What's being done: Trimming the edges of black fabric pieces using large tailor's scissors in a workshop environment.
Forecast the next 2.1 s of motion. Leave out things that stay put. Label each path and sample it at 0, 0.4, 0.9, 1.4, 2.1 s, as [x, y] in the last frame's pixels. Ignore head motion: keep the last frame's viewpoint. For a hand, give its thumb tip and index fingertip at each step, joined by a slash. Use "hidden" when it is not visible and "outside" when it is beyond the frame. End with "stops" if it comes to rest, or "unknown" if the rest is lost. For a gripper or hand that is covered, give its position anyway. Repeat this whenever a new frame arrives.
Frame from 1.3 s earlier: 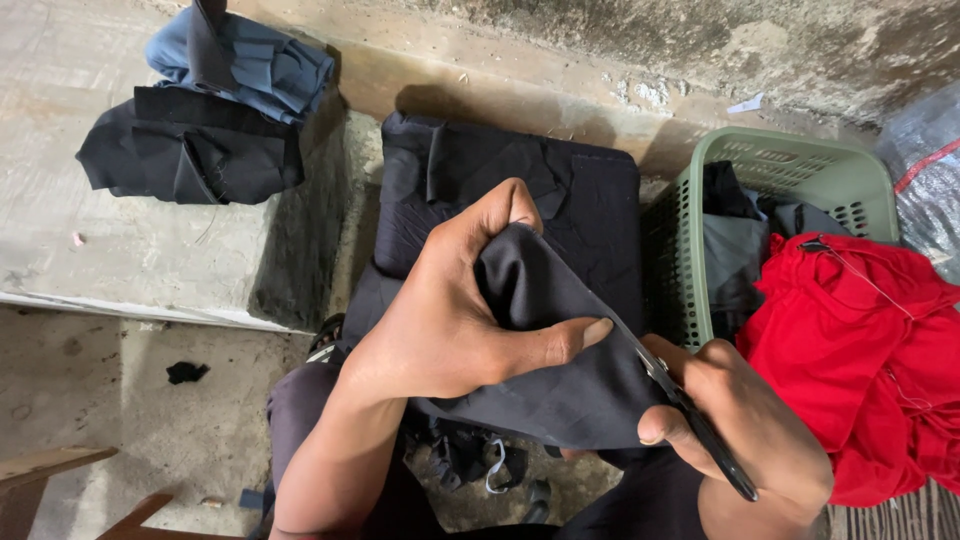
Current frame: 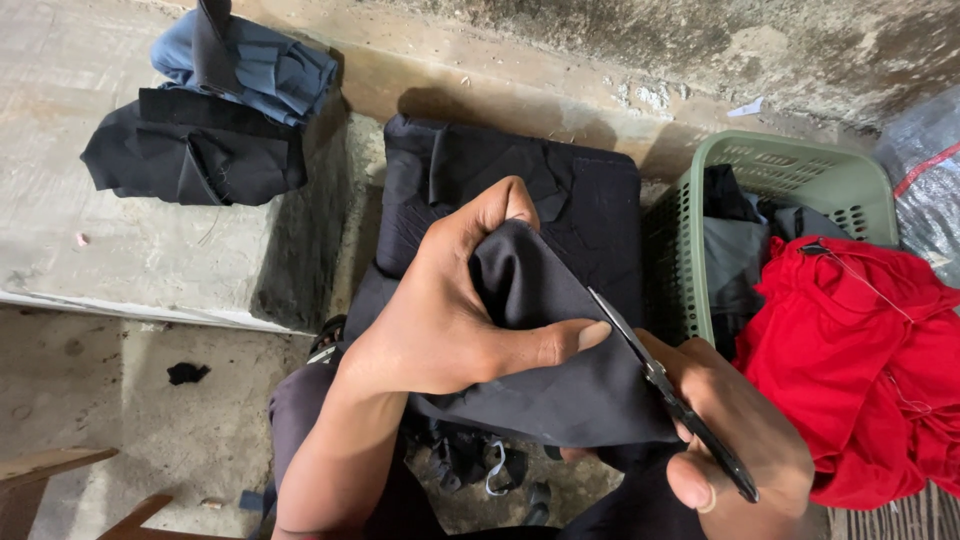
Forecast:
black fabric piece: [558, 368] [556, 372] [558, 331] [518, 338] [503, 310]
large black-handled tailor's scissors: [667, 390] [723, 342] [752, 343] [796, 342] [804, 335]
left hand: [601, 325]/[509, 273] [595, 323]/[495, 273] [615, 353]/[536, 302] [491, 325]/[460, 287] [454, 216]/[435, 244]
right hand: [678, 487]/[605, 373] [679, 399]/[636, 336] [642, 361]/[659, 366] [680, 356]/[708, 337] [691, 344]/[710, 341]

